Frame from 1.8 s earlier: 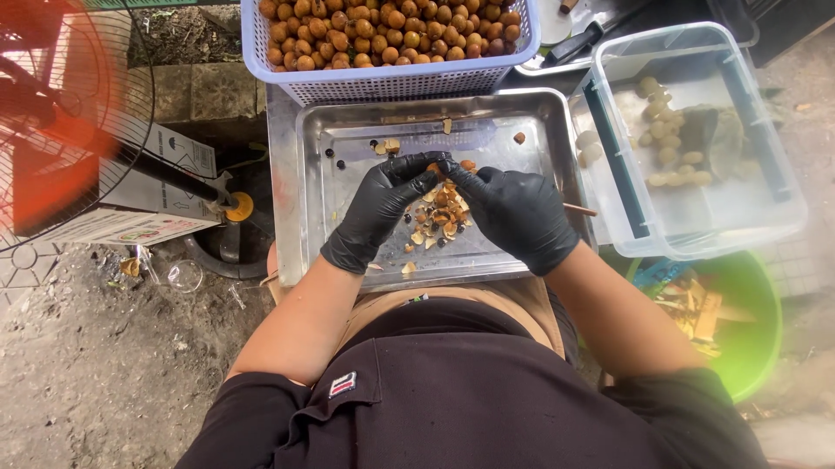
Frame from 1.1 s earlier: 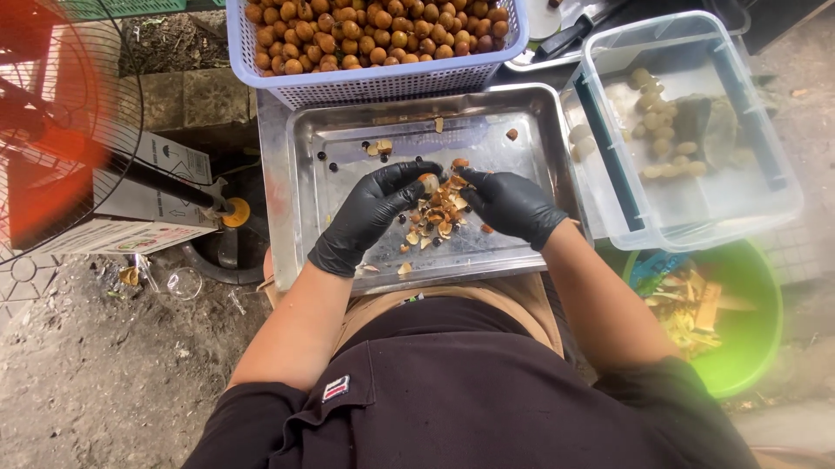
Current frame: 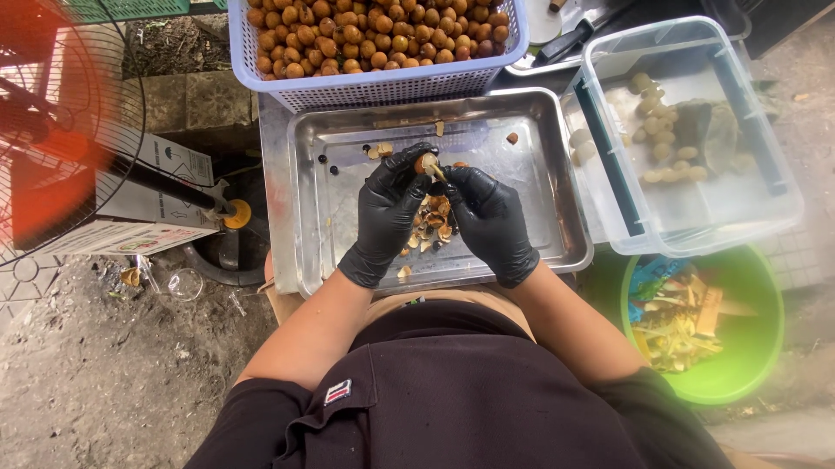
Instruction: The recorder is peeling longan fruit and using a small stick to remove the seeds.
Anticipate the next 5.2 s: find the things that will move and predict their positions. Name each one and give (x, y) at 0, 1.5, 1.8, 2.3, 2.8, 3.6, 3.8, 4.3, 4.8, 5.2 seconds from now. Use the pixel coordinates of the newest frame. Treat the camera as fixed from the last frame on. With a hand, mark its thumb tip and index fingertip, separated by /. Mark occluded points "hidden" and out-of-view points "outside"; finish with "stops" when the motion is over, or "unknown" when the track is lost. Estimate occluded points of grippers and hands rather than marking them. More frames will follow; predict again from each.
thin pitting stick: (442, 180) (437, 198) (429, 198) (472, 185) (453, 176) (457, 183) (461, 188) (566, 206) (536, 238) (511, 174)
longan fruit: (425, 164) (422, 196) (420, 194) (421, 174) (434, 182) (434, 179) hidden hidden hidden hidden
left hand: (426, 182)/(423, 150) (421, 169)/(411, 203) (415, 173)/(414, 197) (418, 177)/(420, 169) (428, 185)/(428, 176) (419, 172)/(433, 169) (419, 168)/(425, 170) (455, 130)/(447, 126) outside (459, 115)/(466, 98)
right hand: (448, 192)/(443, 176) (439, 209)/(431, 211) (439, 203)/(433, 207) (466, 201)/(469, 188) (442, 183)/(443, 177) (441, 192)/(446, 174) (445, 194)/(451, 179) (627, 151)/(590, 137) (537, 210)/(526, 185) (510, 187)/(505, 140)

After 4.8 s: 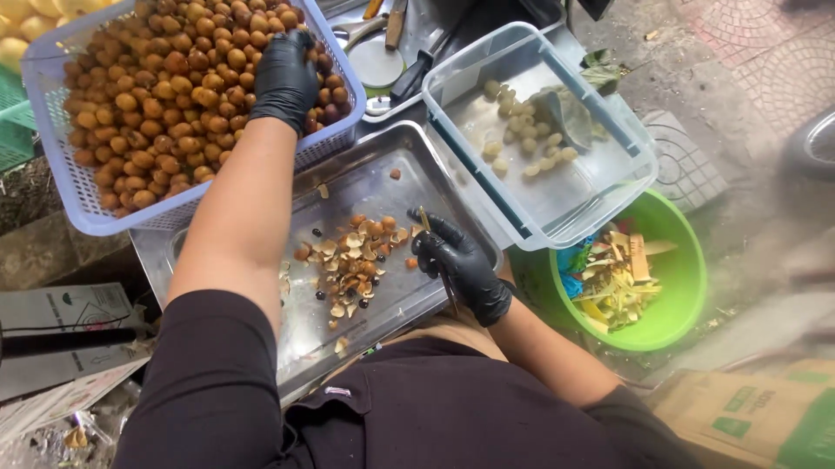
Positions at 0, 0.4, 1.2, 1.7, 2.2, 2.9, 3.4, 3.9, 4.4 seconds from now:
thin pitting stick: (438, 261) (379, 221) (442, 247) (386, 243) (336, 240) (346, 239) (324, 246) (430, 258) (341, 257)
longan fruit: hidden (326, 177) (303, 243) (315, 242) (323, 245) (310, 234) (307, 244) (322, 270) (331, 259)
left hand: (309, 56)/(308, 43) (319, 181)/(323, 162) (303, 255)/(308, 231) (313, 252)/(319, 233) (319, 257)/(315, 227) (309, 248)/(306, 219) (308, 256)/(307, 231) (327, 238)/(326, 280) (317, 243)/(327, 261)
right hand: (429, 236)/(414, 216) (386, 231)/(359, 195) (339, 264)/(294, 242) (344, 243)/(315, 222) (329, 260)/(316, 226) (348, 252)/(339, 232) (344, 260)/(329, 246) (338, 280)/(326, 262) (350, 260)/(344, 261)

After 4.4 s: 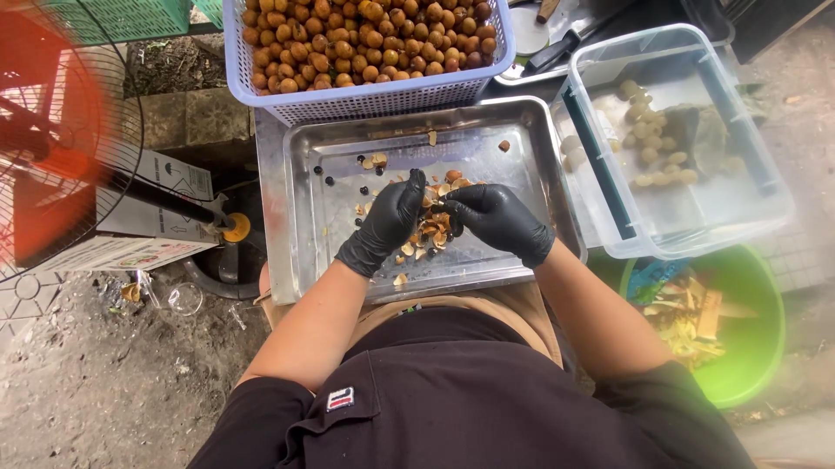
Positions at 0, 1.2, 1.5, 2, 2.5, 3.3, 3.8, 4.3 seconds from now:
thin pitting stick: (440, 203) (477, 176) (466, 204) (446, 196) (452, 210) (524, 176) hidden hidden
longan fruit: (425, 203) (438, 179) (417, 165) (434, 197) (441, 203) (490, 170) hidden hidden
left hand: (420, 182)/(417, 205) (419, 180)/(427, 166) (400, 168)/(404, 156) (431, 193)/(434, 179) (435, 192)/(434, 184) (454, 189)/(464, 182) outside outside
right hand: (448, 209)/(440, 208) (457, 177)/(456, 180) (446, 183)/(443, 179) (439, 203)/(438, 183) (446, 213)/(447, 196) (500, 172)/(500, 158) (691, 133)/(677, 113) (530, 207)/(518, 174)

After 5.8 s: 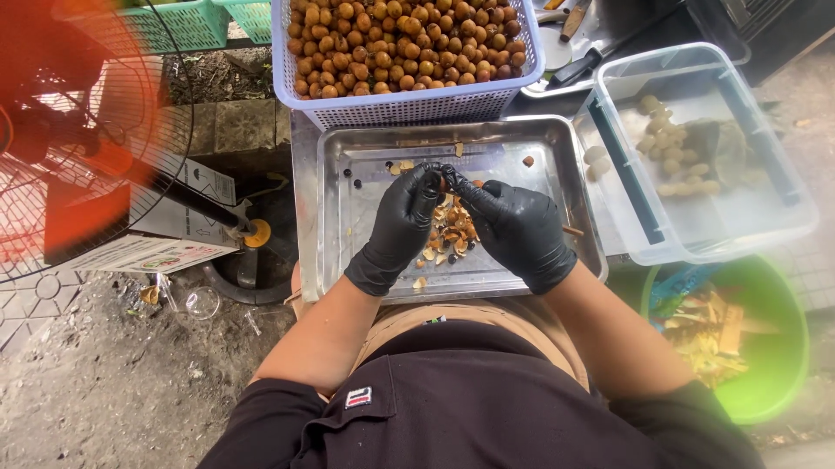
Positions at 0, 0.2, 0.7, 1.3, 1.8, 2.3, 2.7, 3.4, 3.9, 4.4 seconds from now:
thin pitting stick: (569, 231) (557, 243) (481, 190) (490, 180) (484, 195) (456, 188) (453, 193) (564, 240) (460, 210) (455, 204)
longan fruit: (442, 184) (442, 186) (442, 203) (445, 204) (442, 172) (441, 174) (438, 184) (440, 202) (446, 201) (437, 198)
left hand: (440, 181)/(448, 180) (441, 185)/(444, 180) (432, 191)/(445, 209) (437, 199)/(446, 194) (437, 183)/(438, 158) (440, 189)/(439, 164) (431, 185)/(441, 170) (437, 172)/(438, 189) (441, 187)/(439, 198) (426, 181)/(437, 207)
right hand: (476, 209)/(447, 178) (469, 209)/(449, 177) (485, 203)/(474, 180) (476, 188)/(474, 175) (480, 208)/(479, 191) (466, 209)/(459, 193) (458, 209)/(458, 186) (465, 213)/(461, 196) (463, 218)/(462, 207) (464, 212)/(457, 208)

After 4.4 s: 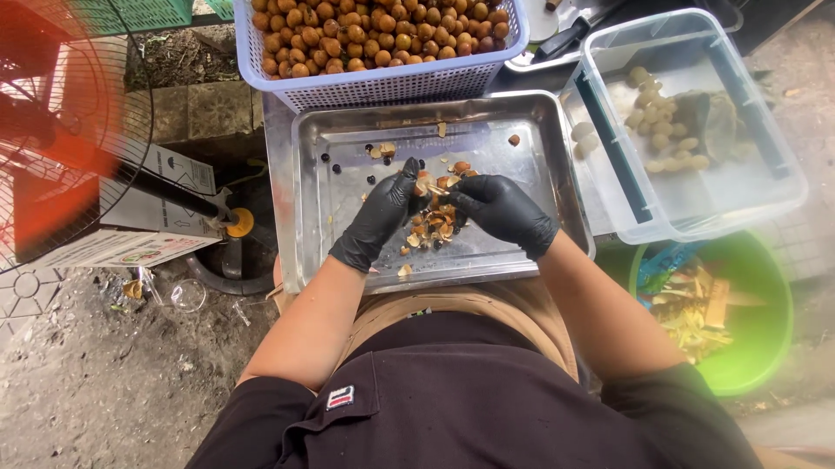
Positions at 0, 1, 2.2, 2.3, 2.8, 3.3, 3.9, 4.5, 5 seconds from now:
thin pitting stick: (441, 191) (451, 161) (479, 186) (480, 187) (499, 195) (599, 194) (539, 187) (456, 177) (570, 214)
longan fruit: (423, 186) (430, 171) (444, 179) (446, 176) (483, 156) hidden hidden hidden hidden
left hand: (411, 169)/(424, 195) (421, 175)/(426, 158) (436, 181)/(441, 166) (434, 175)/(441, 164) (426, 159)/(437, 152) (400, 13)/outside (353, 26)/(355, 1) (410, 164)/(427, 139) (420, 176)/(430, 155)
right hand: (450, 200)/(444, 196) (441, 176)/(439, 163) (444, 179)/(452, 167) (450, 178)/(454, 165) (501, 156)/(499, 142) (641, 153)/(626, 127) (483, 186)/(469, 168) (465, 186)/(447, 144) (460, 197)/(428, 157)

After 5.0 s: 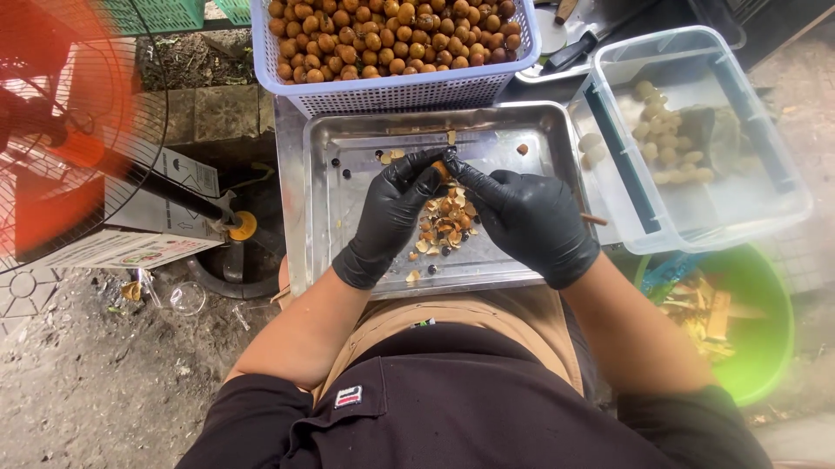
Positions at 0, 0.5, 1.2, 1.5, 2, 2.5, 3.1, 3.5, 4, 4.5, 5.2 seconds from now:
thin pitting stick: (587, 218) (480, 138) (455, 179) (451, 187) (439, 208) (448, 207) (445, 199) (464, 176) (475, 166) (487, 177) (479, 184)
longan fruit: (440, 169) (436, 183) (440, 170) (435, 182) (426, 207) (431, 207) (425, 197) (440, 178) (439, 178) (445, 172) (455, 184)
left hand: (437, 178)/(446, 158) (433, 186)/(444, 171) (430, 179)/(439, 154) (426, 182)/(440, 171) (434, 176)/(428, 219) (422, 185)/(429, 203) (416, 172)/(416, 217) (438, 189)/(434, 171) (428, 177)/(429, 169) (424, 173)/(424, 164) (444, 183)/(449, 168)
right hand: (477, 199)/(447, 159) (490, 161)/(483, 128) (467, 197)/(461, 178) (456, 205)/(451, 190) (444, 220)/(445, 201) (458, 208)/(452, 218) (458, 202)/(448, 210) (454, 188)/(450, 165) (450, 184)/(451, 173) (458, 177)/(462, 169) (450, 202)/(456, 180)

